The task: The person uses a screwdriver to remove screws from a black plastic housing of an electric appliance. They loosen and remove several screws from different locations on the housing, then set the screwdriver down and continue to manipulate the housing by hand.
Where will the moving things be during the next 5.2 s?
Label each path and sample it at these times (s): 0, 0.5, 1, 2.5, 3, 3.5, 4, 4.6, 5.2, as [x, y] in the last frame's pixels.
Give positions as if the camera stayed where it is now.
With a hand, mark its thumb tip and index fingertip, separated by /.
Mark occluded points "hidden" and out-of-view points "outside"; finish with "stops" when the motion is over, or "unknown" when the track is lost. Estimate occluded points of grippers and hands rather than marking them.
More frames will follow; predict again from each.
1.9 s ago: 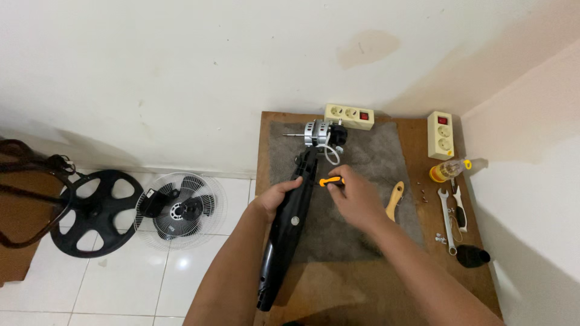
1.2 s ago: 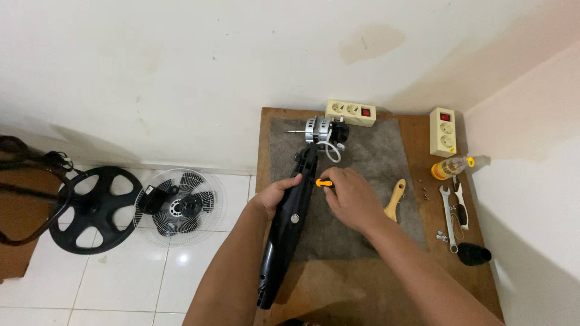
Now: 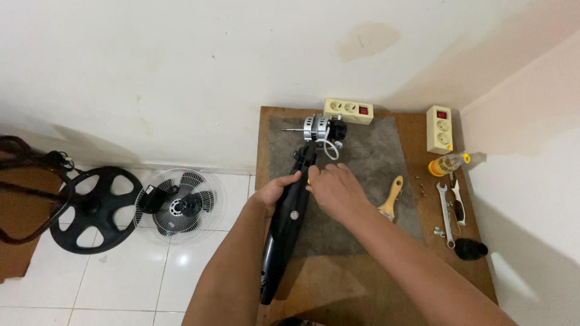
black fan housing with silver motor: [291, 212] [290, 211] [290, 213] [267, 195] [273, 210] [294, 212] [301, 209] stops
orange and black screwdriver: [311, 182] [313, 179] [353, 186] [375, 200] [338, 187] [304, 168] [306, 163] [319, 167] [313, 164]
left hand: [302, 170]/[311, 185] [301, 170]/[309, 184] [303, 176]/[306, 181] [272, 208]/[252, 198] [276, 201]/[258, 201] [298, 201]/[300, 201] [306, 199]/[308, 197] [303, 195]/[305, 195] [304, 195]/[304, 195]
right hand: [308, 189]/[319, 182] [310, 187]/[321, 177] [356, 191]/[360, 186] [367, 201]/[370, 197] [329, 197]/[328, 193] [298, 175]/[298, 172] [304, 175]/[306, 162] [327, 172]/[324, 164] [322, 167]/[315, 161]

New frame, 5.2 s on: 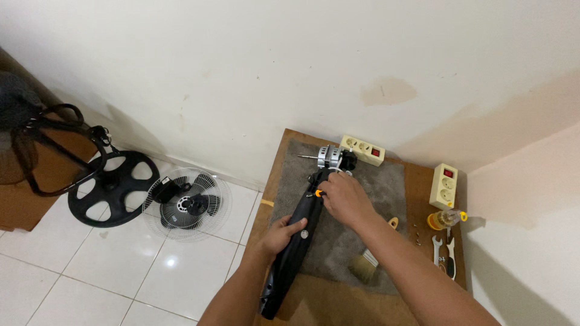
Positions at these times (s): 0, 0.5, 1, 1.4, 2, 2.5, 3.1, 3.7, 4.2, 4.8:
left hand: [306, 220]/[305, 221] [308, 218]/[308, 218] [305, 221]/[294, 193] [302, 220]/[293, 196] [302, 220]/[292, 197] [304, 220]/[294, 196] [302, 220]/[293, 198] [303, 220]/[293, 197] [304, 216]/[295, 201] [312, 219]/[298, 197]
right hand: [328, 198]/[323, 191] [328, 196]/[324, 189] [325, 198]/[324, 189] [326, 199]/[325, 190] [320, 199]/[321, 193] [315, 194]/[316, 185] [310, 191]/[318, 182] [311, 192]/[322, 182] [321, 199]/[322, 190] [319, 203]/[316, 193]

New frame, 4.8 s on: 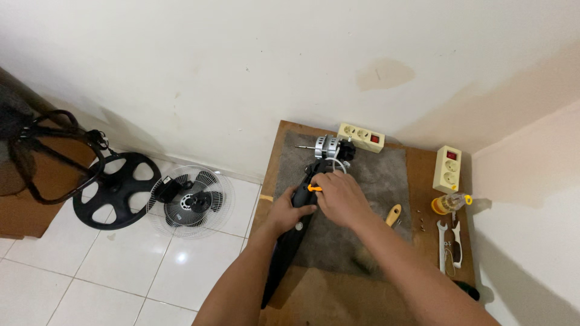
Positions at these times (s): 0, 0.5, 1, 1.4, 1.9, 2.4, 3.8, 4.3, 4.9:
right hand: [320, 193]/[317, 183] [315, 194]/[313, 183] [320, 195]/[315, 186] [316, 196]/[315, 185] [314, 192]/[321, 179] [318, 188]/[326, 179] [313, 186]/[324, 174] [310, 190]/[321, 178] [311, 191]/[320, 177]

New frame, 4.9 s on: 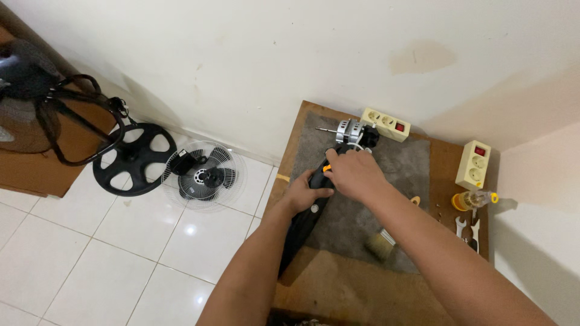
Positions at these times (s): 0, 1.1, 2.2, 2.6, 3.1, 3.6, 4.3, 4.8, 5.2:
right hand: [326, 176]/[336, 163] [325, 173]/[339, 160] [335, 183]/[333, 171] [337, 177]/[327, 171] [326, 179]/[330, 168] [324, 178]/[331, 165] [329, 179]/[335, 165] [326, 176]/[337, 166] [324, 178]/[336, 168]

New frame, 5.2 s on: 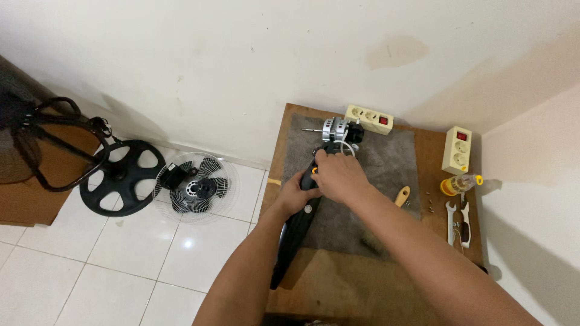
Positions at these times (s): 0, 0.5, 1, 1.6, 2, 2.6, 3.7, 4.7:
right hand: [315, 178]/[326, 167] [312, 177]/[325, 165] [317, 175]/[332, 167] [322, 175]/[328, 165] stops

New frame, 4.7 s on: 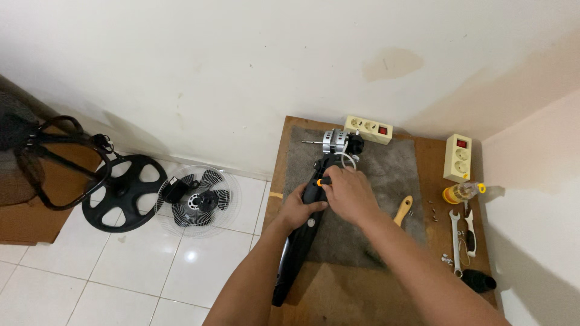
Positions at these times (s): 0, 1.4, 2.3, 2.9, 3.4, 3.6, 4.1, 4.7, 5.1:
black fan housing with silver motor: [306, 215] [309, 216] [315, 217] [315, 213] [314, 205] [316, 204] [324, 200] [328, 205] [335, 215]
orange and black screwdriver: [324, 182] [334, 189] [340, 200] [346, 201] [331, 214] [333, 213] [332, 208] [353, 180] [364, 181]
left hand: [328, 205]/[315, 184] [330, 210]/[313, 187] [319, 202]/[318, 188] [309, 212]/[307, 204] [305, 251]/[288, 229] [308, 254]/[293, 228] [314, 253]/[306, 226] [313, 259]/[312, 235] [322, 270]/[319, 246]
right hand: [324, 187]/[328, 178] [334, 195]/[343, 187] [318, 203]/[329, 206] [325, 206]/[331, 207] [318, 224]/[322, 224] [317, 225]/[323, 222] [316, 219]/[324, 219] [334, 185]/[346, 187] [359, 183]/[368, 189]

